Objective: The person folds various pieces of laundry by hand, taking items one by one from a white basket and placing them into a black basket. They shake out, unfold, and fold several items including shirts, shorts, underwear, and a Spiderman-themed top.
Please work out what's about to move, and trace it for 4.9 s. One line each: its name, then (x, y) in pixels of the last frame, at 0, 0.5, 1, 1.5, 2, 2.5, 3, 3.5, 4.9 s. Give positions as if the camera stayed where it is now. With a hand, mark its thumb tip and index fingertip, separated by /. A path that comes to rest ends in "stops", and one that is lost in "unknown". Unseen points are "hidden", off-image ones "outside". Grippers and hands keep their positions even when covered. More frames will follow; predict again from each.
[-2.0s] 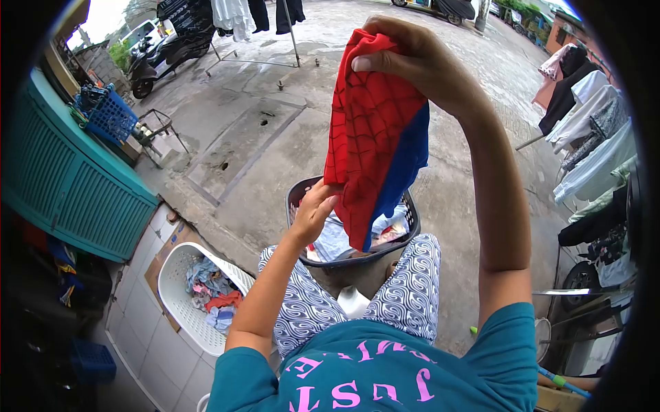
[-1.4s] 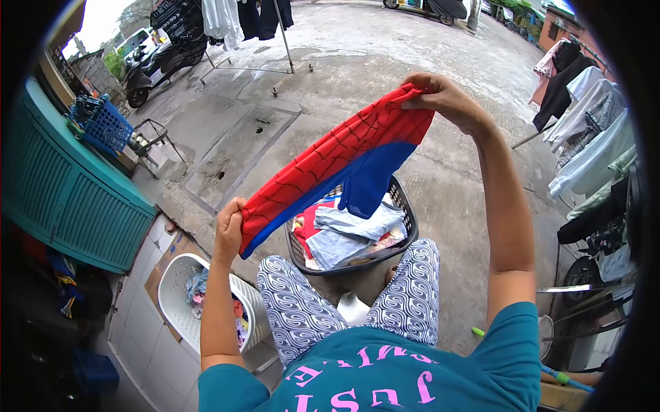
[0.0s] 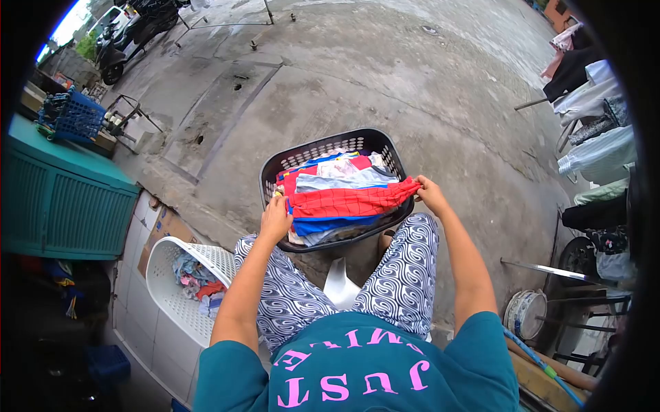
small light blue printed shorts: (187, 266) (187, 266) (187, 266) (187, 266) (187, 266) (187, 266) (187, 266) (196, 268) (282, 181)
white laundry basket: (193, 288) (193, 288) (193, 288) (193, 288) (193, 288) (193, 288) (205, 304) (200, 301) (200, 301)
left hand: (289, 216)/(287, 197) (312, 227)/(307, 204) (312, 220)/(309, 192) (316, 222)/(313, 194) (302, 203)/(304, 188) (232, 276)/(207, 276) (259, 311)/(245, 301) (203, 277)/(202, 273) (219, 150)/(219, 135)
right hand: (418, 192)/(412, 184) (378, 208)/(386, 197) (354, 204)/(380, 184) (354, 208)/(375, 187) (359, 202)/(377, 186) (352, 216)/(355, 200) (337, 247)/(332, 238) (338, 249)/(333, 240) (283, 173)/(276, 131)

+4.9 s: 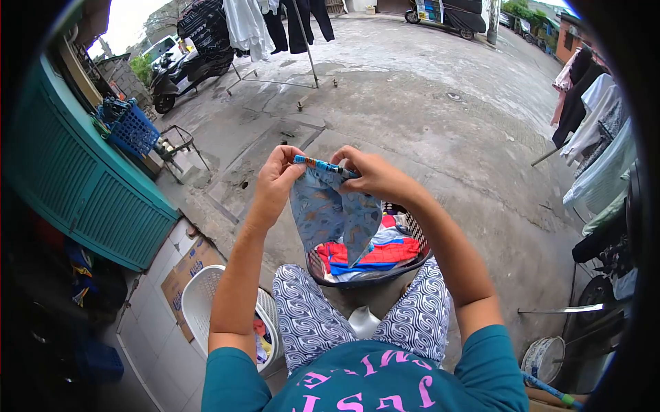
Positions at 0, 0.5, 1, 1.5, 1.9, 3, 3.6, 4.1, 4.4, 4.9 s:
small light blue printed shorts: (332, 206) (350, 201) (344, 190) (331, 188) (369, 225) stops
pink cartoon-print shorts: (225, 305) (225, 305) (225, 305) (225, 305) (225, 305) (224, 300) (175, 274) (301, 268) (300, 254) (323, 163)
left hand: (302, 167)/(302, 158) (333, 173)/(325, 158) (319, 202)/(319, 191) (272, 226)/(270, 216) (253, 275)/(250, 266) (216, 308)/(214, 307) (131, 256)/(127, 240) (265, 273)/(275, 259) (262, 236)/(288, 226) (258, 176)/(282, 161)
right hand: (340, 189)/(337, 163) (353, 166)/(345, 160) (341, 152)/(343, 145) (336, 154)/(337, 147) (424, 221)/(428, 217) (407, 236)/(405, 229) (250, 289)/(239, 260) (316, 212)/(298, 230) (335, 220)/(325, 222) (330, 89)/(326, 78)

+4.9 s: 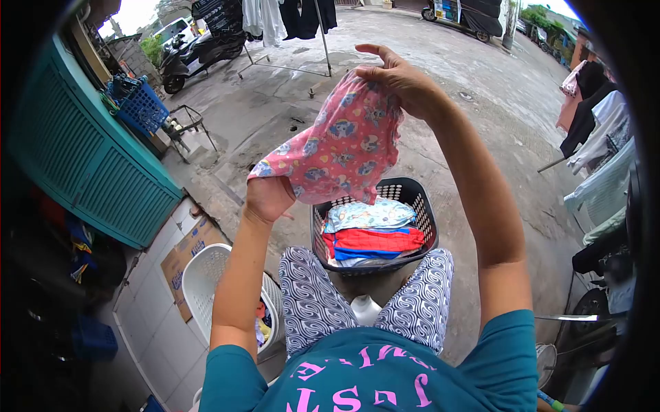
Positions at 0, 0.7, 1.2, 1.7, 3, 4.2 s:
pink cartoon-print shorts: (340, 144) (342, 143) (342, 123) (323, 159) (369, 237) (370, 240)
left hand: (277, 150)/(302, 138) (309, 157)/(318, 140) (296, 143)/(302, 135) (287, 172)/(291, 165) (268, 257)/(268, 249) (314, 269)/(297, 254)
right hand: (358, 71)/(352, 60) (380, 70)/(355, 46) (365, 39)/(361, 23) (291, 98)/(286, 74) (396, 205)/(401, 189) (285, 261)/(287, 258)

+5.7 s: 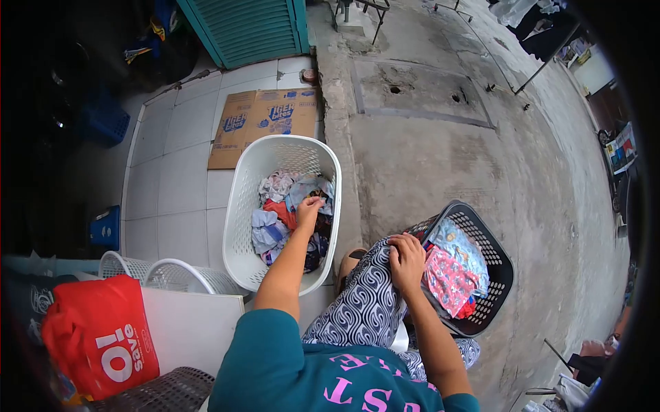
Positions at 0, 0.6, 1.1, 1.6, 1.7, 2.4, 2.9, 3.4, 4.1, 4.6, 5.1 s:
light blue pants with red print: (308, 193) (389, 225) hidden hidden hidden (581, 360) (584, 360) (582, 376) hidden hidden hidden
left hand: (321, 204)/(319, 199) (406, 155)/(418, 124) unknown
right hand: (393, 249)/(394, 243) (420, 230)/(420, 194) unknown

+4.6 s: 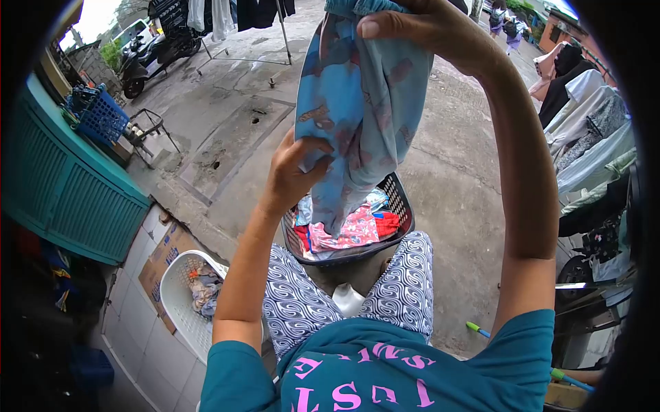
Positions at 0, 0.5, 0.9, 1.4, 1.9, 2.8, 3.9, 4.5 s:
light blue pants with red print: (356, 113) (333, 112) (334, 132) (367, 126) (396, 125) (370, 185) (345, 232) (310, 213)
left hand: (327, 159)/(324, 148) (294, 152)/(303, 141) (287, 155)/(296, 144) (333, 206)/(334, 184) (324, 198)/(323, 186) (298, 204)/(300, 201) (308, 222)/(309, 227) (295, 211)/(287, 209)
right hand: (351, 29)/(347, 23) (325, 40)/(334, 26) (328, 39)/(338, 25) (359, 19)/(359, 15) (434, 39)/(422, 12) (445, 176)/(439, 167) (365, 213)/(372, 208) (318, 188)/(324, 181)

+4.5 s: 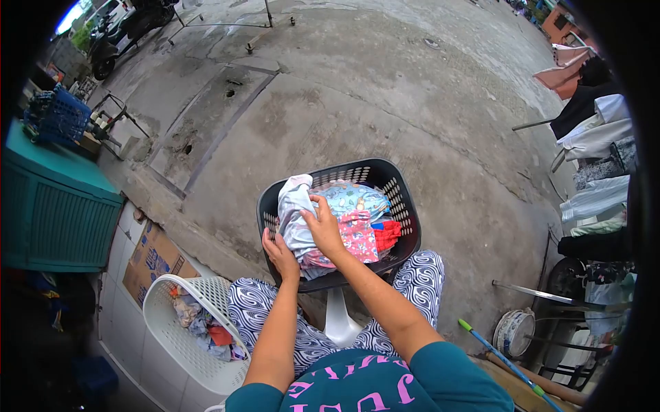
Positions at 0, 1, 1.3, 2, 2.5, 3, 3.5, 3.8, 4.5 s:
light blue pants with red print: (296, 214) (352, 193) stops
gray garment: hidden (174, 345) (193, 330) (150, 339) outside outside outside outside outside
left hand: (277, 235)/(267, 229) (221, 287)/(216, 277) (194, 329)/(191, 326) (151, 340)/(151, 338) (132, 381)/(129, 361) (172, 326)/(186, 319) (274, 298)/(285, 288) (225, 359)/(242, 365) (162, 308)/(160, 297)
right hand: (305, 212)/(313, 201) (355, 256)/(353, 244) (361, 264)/(355, 256) (307, 267)/(297, 263) (188, 359)/(158, 326) (320, 296)/(335, 274) (381, 343)/(387, 311) (422, 314)/(424, 290) (519, 227)/(526, 218)

